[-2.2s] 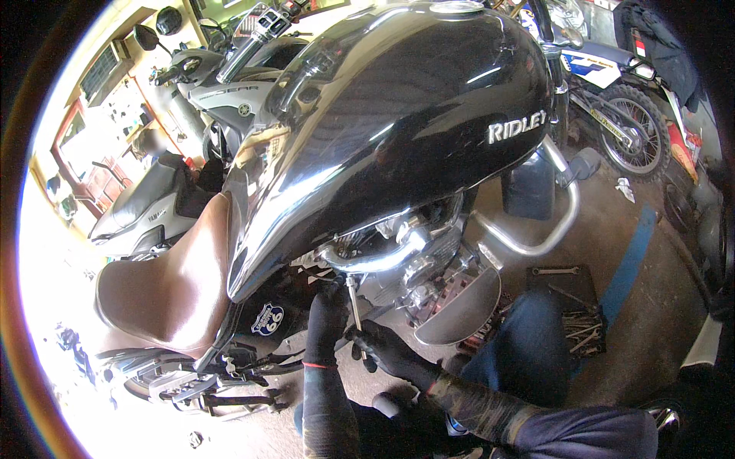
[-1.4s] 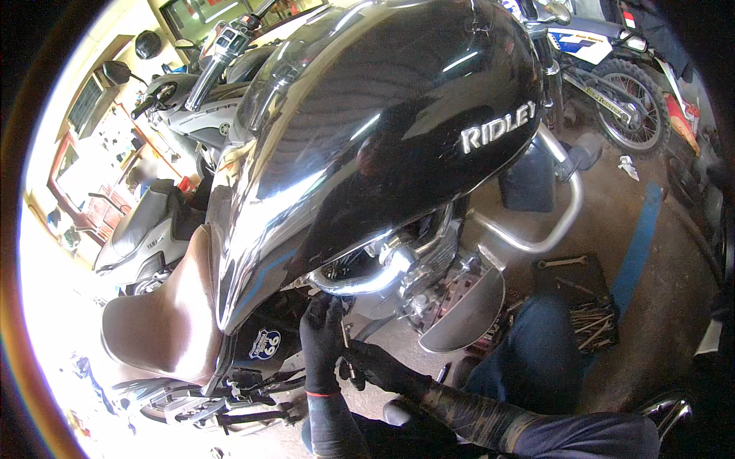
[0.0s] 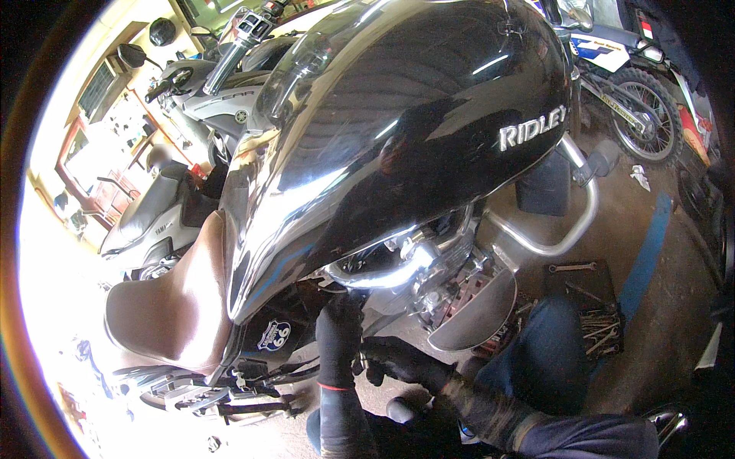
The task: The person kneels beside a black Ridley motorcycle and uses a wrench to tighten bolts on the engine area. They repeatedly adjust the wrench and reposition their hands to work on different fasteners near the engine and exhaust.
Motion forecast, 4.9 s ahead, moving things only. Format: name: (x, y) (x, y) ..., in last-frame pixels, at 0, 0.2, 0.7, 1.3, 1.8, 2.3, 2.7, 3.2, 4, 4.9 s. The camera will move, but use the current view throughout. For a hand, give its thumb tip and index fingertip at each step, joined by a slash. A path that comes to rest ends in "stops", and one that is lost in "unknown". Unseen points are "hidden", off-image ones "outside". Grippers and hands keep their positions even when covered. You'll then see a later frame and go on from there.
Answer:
chrome socket wrench with extension bar: (362, 353) (361, 341) (359, 314) (353, 315) (356, 312) (356, 311) (361, 317) (363, 316) (360, 315) (358, 311)
left hand: (356, 302)/(356, 304) (355, 299)/(349, 301) (357, 333)/(356, 337) (367, 340)/(370, 350) (372, 345)/(364, 346) (368, 347)/(364, 351) (370, 339)/(382, 345) (359, 332)/(381, 338) (368, 338)/(373, 334) (368, 337)/(381, 331)
right hand: (365, 345)/(359, 361) (362, 346)/(358, 359) (360, 345)/(366, 351) (360, 330)/(346, 337) (364, 326)/(356, 333) (364, 324)/(356, 333) (368, 316)/(353, 327) stops

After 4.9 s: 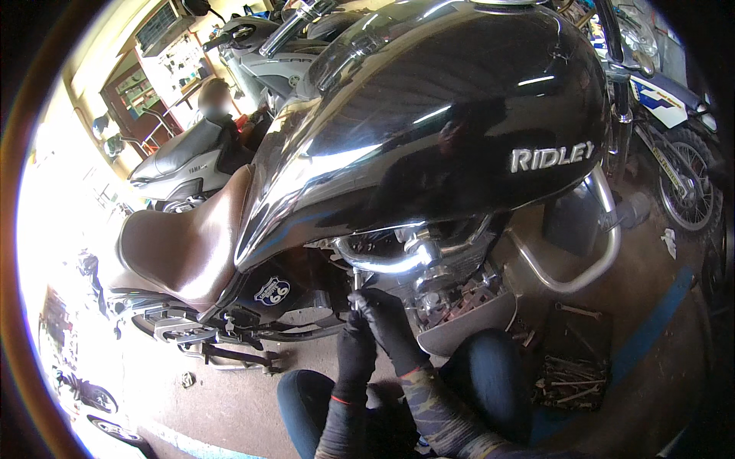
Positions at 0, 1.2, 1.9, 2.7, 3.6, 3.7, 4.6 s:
chrome socket wrench with extension bar: (357, 290) (347, 292) (372, 333) (365, 333) (362, 314) (367, 306) (359, 288)
left hand: (359, 318)/(374, 315) (346, 312)/(341, 312) (363, 241)/(366, 238) (348, 236)/(358, 237) (323, 280)/(321, 269) (334, 290)/(333, 278) (361, 294)/(358, 270)
right hand: (360, 296)/(353, 301) (348, 304)/(343, 304) (371, 334)/(368, 339) (370, 352)/(368, 349) (374, 320)/(363, 330) (372, 316)/(363, 325) (355, 301)/(354, 302)

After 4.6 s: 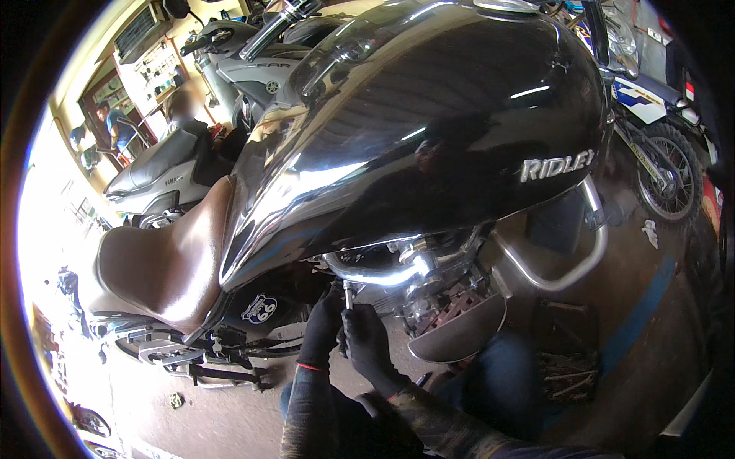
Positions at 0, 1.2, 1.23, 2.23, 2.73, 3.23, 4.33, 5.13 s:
chrome socket wrench with extension bar: (348, 299) (356, 313) (355, 312) (350, 306) (347, 308) (352, 322) (374, 322) (401, 386)
left hand: (349, 305)/(344, 282) (362, 356)/(349, 340) (361, 355)/(350, 341) (365, 338)/(361, 327) (357, 332)/(361, 328) (340, 270)/(341, 253) (348, 240)/(356, 241) (365, 261)/(365, 233)
right hand: (346, 313)/(344, 315) (361, 306)/(362, 307) (358, 306)/(359, 307) (352, 310)/(341, 313) (351, 307)/(343, 313) (347, 309)/(345, 305) (378, 328)/(382, 340) (403, 391)/(411, 386)

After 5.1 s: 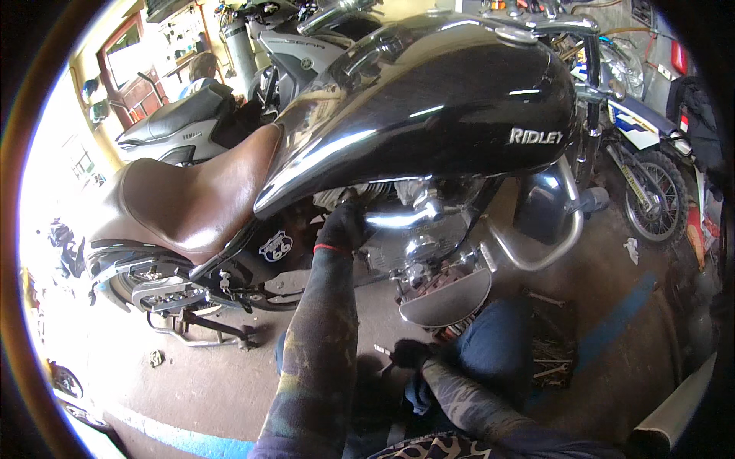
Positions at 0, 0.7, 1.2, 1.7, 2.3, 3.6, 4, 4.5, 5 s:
chrome socket wrench with extension bar: (387, 352) (387, 337) (387, 326) stops
left hand: (372, 223)/(376, 198) (381, 224)/(374, 199) (373, 224)/(368, 203) (347, 296)/(379, 246) (374, 375)/(371, 360) (399, 373)/(396, 348) (417, 241)/(393, 214) (416, 223)/(405, 207) (428, 216)/(419, 194)
right hand: (388, 357)/(396, 354) (370, 201)/(367, 190) (363, 204)/(374, 193) (360, 199)/(367, 180) (353, 294)/(354, 294) (378, 363)/(381, 359) (460, 340)/(458, 321) (584, 382)/(583, 374) (617, 422)/(625, 407)

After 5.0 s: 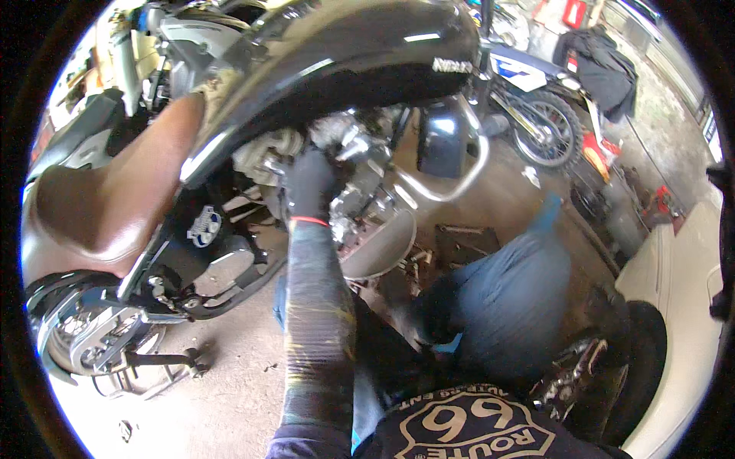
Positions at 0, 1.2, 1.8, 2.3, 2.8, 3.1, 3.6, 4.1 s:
yellow-handled screwdriver: hidden hidden hidden (530, 249) (539, 219) (488, 194) (330, 167) (299, 150)
left hand: (350, 161)/(336, 144) (265, 177)/(262, 164) (272, 164)/(264, 149) (278, 166)/(267, 148) (314, 175)/(305, 149) (425, 202)/(404, 180) (333, 184)/(320, 178) (295, 170)/(293, 147)
right hand: (590, 289)/(589, 278) (510, 307)/(511, 302) (445, 305)/(447, 301) (545, 257)/(538, 256) (564, 221)/(554, 217) (514, 207)/(496, 204) (457, 216)/(449, 214) (434, 203)/(428, 199)

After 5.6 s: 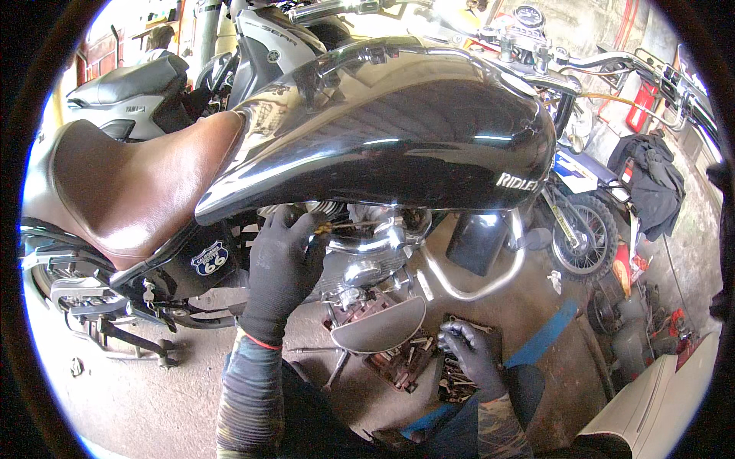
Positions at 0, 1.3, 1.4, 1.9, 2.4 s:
yellow-handled screwdriver: (332, 227) (310, 233) (309, 234) (315, 230) (306, 228)
left hand: (321, 240)/(317, 220) (274, 202)/(287, 220) (269, 204)/(284, 223) (289, 234)/(289, 220) (267, 229)/(264, 226)
right hand: (445, 337)/(443, 330) (410, 353)/(406, 337) (390, 339)/(385, 317) (327, 220)/(313, 212) (324, 221)/(313, 210)

